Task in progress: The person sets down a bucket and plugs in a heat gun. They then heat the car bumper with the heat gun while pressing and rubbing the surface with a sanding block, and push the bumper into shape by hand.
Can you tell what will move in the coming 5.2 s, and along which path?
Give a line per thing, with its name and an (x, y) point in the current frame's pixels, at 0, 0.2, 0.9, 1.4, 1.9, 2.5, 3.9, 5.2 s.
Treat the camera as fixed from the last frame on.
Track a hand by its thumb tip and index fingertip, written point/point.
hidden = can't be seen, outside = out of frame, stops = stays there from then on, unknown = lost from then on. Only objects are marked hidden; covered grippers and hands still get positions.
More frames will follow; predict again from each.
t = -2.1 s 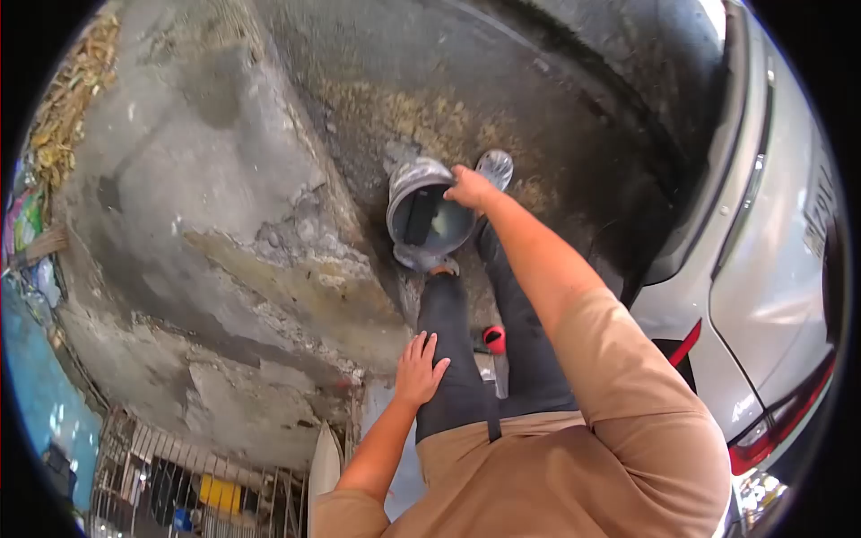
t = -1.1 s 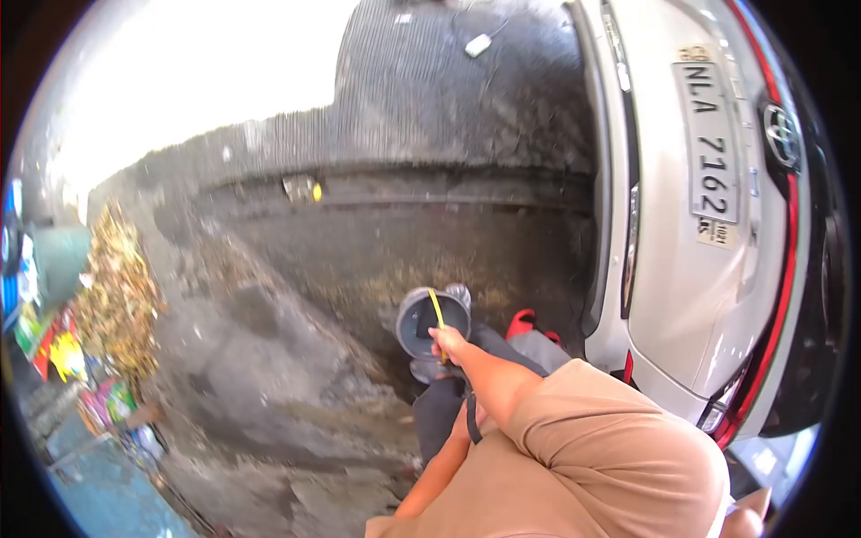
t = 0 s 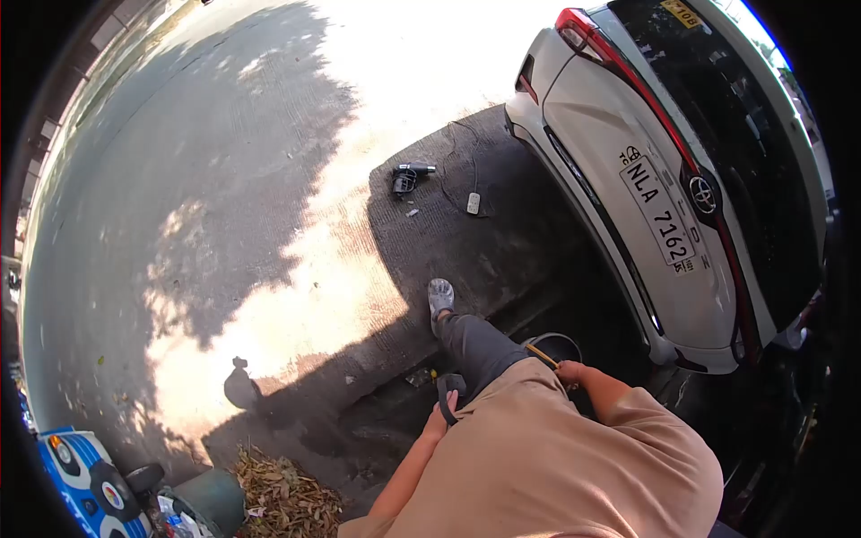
plastic bucket with yellow handle: (552, 355) (538, 367) (458, 287) (364, 214) (322, 190) (336, 135) (359, 212) (359, 212)
left hand: (459, 411)/(455, 389) (424, 374)/(420, 361) (337, 168)/(351, 168) (283, 102)/(288, 104) (362, 47)/(364, 50) (407, 25)/(406, 34) (393, 27)/(393, 31) (450, 51)/(449, 54)
right hand: (550, 376)/(557, 380) (528, 382)/(535, 387) (438, 272)/(437, 279) (353, 175)/(345, 179) (321, 147)/(314, 155) (333, 109)/(326, 110) (316, 70)/(313, 76) (350, 14)/(349, 18)

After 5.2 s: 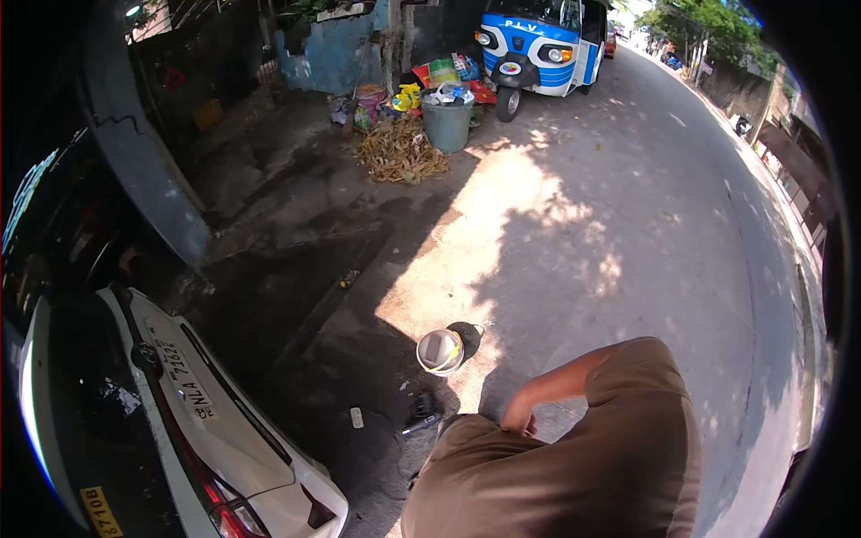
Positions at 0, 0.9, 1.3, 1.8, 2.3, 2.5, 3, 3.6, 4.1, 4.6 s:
black corded heat gun: (421, 417) (421, 417) (421, 417) (421, 417) (421, 417) (421, 417) (421, 417) (421, 417) (421, 417) (392, 407)
left hand: (397, 481)/(397, 478) (436, 448)/(435, 448) (475, 449)/(474, 448) (472, 441)/(474, 446) (419, 510)/(417, 517) (420, 519)/(429, 527) (451, 520)/(466, 528) (380, 446)/(378, 448) (377, 460)/(370, 462) (393, 463)/(387, 467)
right hand: (524, 442)/(524, 442) (504, 429)/(502, 434) (538, 446)/(531, 447) (511, 408)/(516, 408) (438, 452)/(445, 447) (434, 462)/(444, 456) (444, 472)/(456, 464) (428, 408)/(423, 408) (428, 405)/(420, 409) (431, 400)/(423, 404)

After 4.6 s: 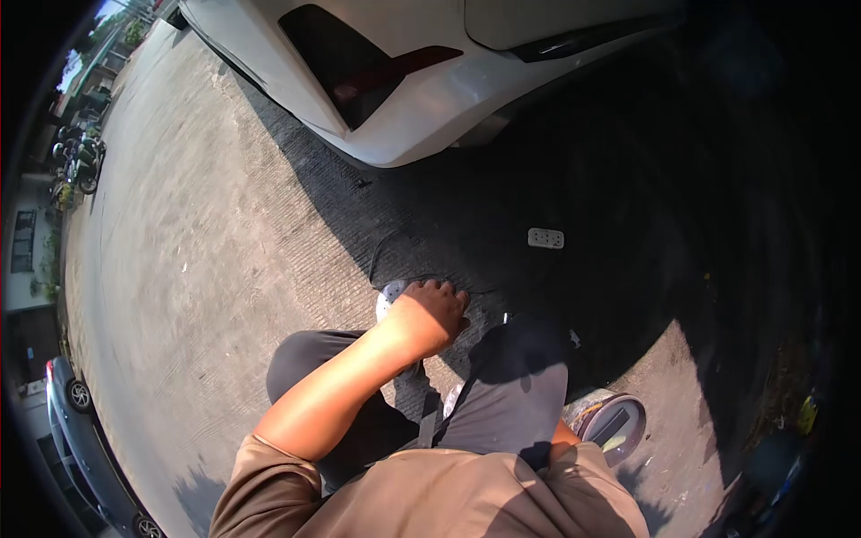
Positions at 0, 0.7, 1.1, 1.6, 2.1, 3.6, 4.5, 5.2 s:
black corded heat gun: (554, 316) (631, 249) (576, 248) (520, 291) (534, 262) (573, 279) (472, 241) (529, 200)
left hand: (466, 322)/(458, 298) (537, 292)/(531, 270) (531, 283)/(529, 267) (528, 327)/(515, 303) (548, 323)/(554, 294) (533, 332)/(543, 280) (486, 287)/(482, 275) (582, 321)/(591, 255)
right hand: (540, 386)/(537, 369) (611, 283)/(631, 270) (532, 301)/(555, 272) (521, 339)/(529, 306) (556, 342)/(578, 296) (550, 313)/(567, 289) (672, 330)/(662, 312) (563, 337)/(570, 320)

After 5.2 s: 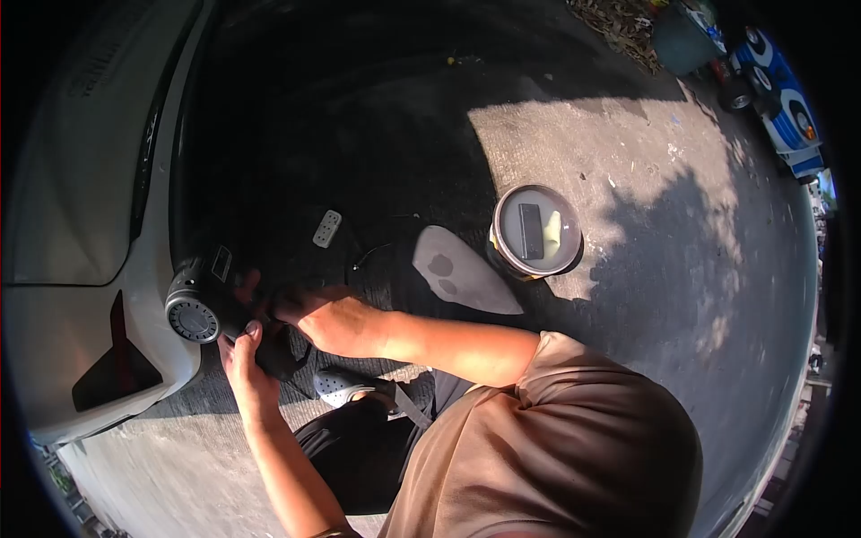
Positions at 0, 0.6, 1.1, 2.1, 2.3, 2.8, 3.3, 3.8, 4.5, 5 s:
black corded heat gun: (209, 296) (209, 308) (226, 304) (217, 295) (209, 299) (213, 393) (213, 425) (209, 428) (223, 448) (216, 450)
flat rectangular sanding block: hidden hidden hidden (502, 184) (422, 178) hidden hidden hidden (340, 288) (391, 281)
left hand: (250, 327)/(228, 282) (247, 334)/(233, 301) (259, 338)/(242, 315) (250, 321)/(235, 302) (246, 322)/(231, 306) (251, 427)/(232, 409) (253, 450)/(229, 435) (247, 457)/(232, 444) (255, 464)/(239, 456) (245, 461)/(237, 459)
right hand: (295, 324)/(283, 311) (506, 217)/(499, 218) (502, 217)/(501, 217) (525, 195)/(537, 193) (459, 197)/(471, 190) (402, 259)/(399, 249) (400, 299)/(399, 294) (392, 208)/(401, 203) (322, 228)/(331, 224) (317, 233)/(321, 230)

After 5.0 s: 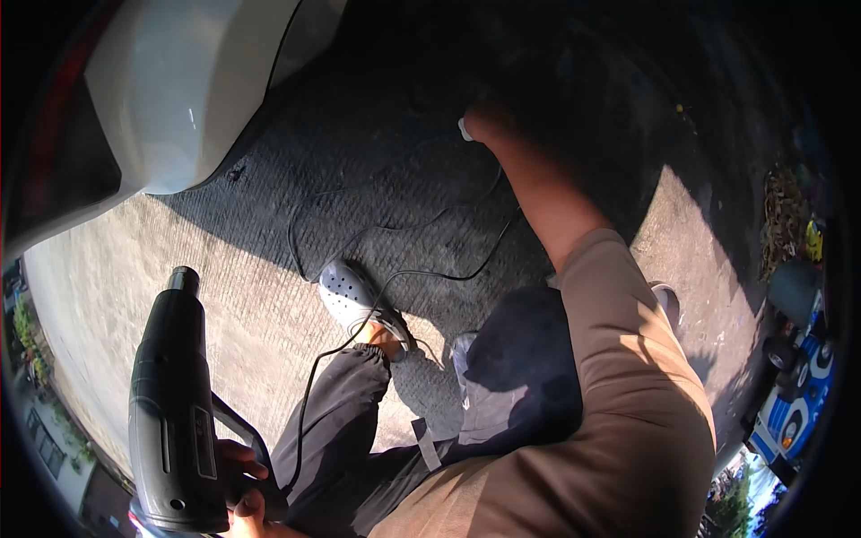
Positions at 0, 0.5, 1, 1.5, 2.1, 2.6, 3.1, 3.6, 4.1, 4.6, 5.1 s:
black corded heat gun: (178, 420) (207, 396) (253, 411) (416, 517) (511, 474) outside (153, 393) (127, 382) (200, 366) (138, 388) (98, 422)
flat rectangular sanding block: (583, 305) (587, 311) (590, 315) hidden hidden (653, 344) (646, 318) stops
left hand: (256, 492)/(212, 437) (276, 488)/(254, 457) (343, 490)/(308, 442) outside/(460, 453) (537, 528)/(497, 446) outside/(192, 530) (348, 459)/(275, 394) (351, 443)/(270, 381) (403, 418)/(332, 364) (363, 442)/(290, 381) (333, 512)/(248, 441)
right hand: (477, 120)/(480, 120) (542, 175)/(550, 154) (569, 325)/(576, 311) (534, 290)/(543, 274) (549, 287)/(558, 268) (623, 302)/(636, 289) (620, 292)/(633, 284) stops

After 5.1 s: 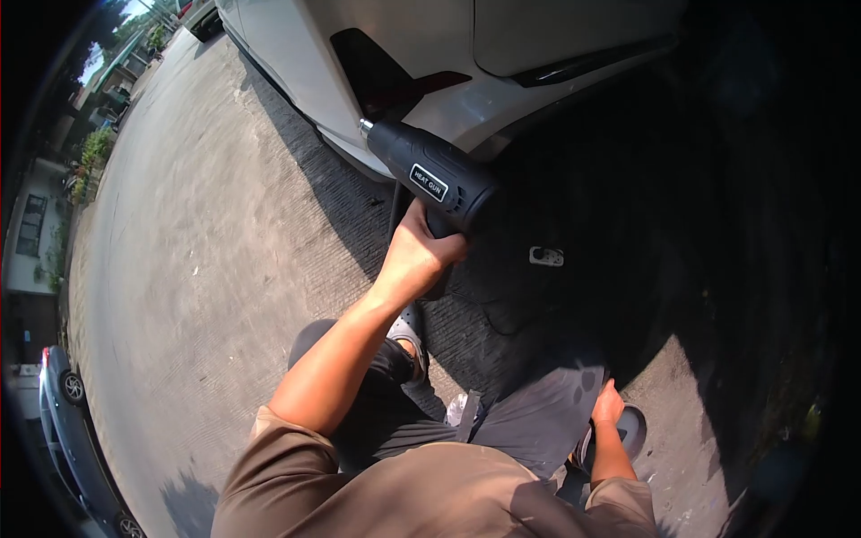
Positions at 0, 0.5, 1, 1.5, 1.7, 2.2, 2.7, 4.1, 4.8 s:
black corded heat gun: (435, 172) (428, 173) (466, 249) (476, 273) (470, 281) (471, 249) (436, 173) (415, 176) (416, 178)
left hand: (467, 238)/(452, 216) (466, 238)/(449, 217) (491, 293)/(480, 287) (489, 303)/(478, 307) (481, 309)/(472, 312) (500, 291)/(491, 285) (467, 234)/(455, 203) (437, 240)/(427, 209) (434, 242)/(426, 209)

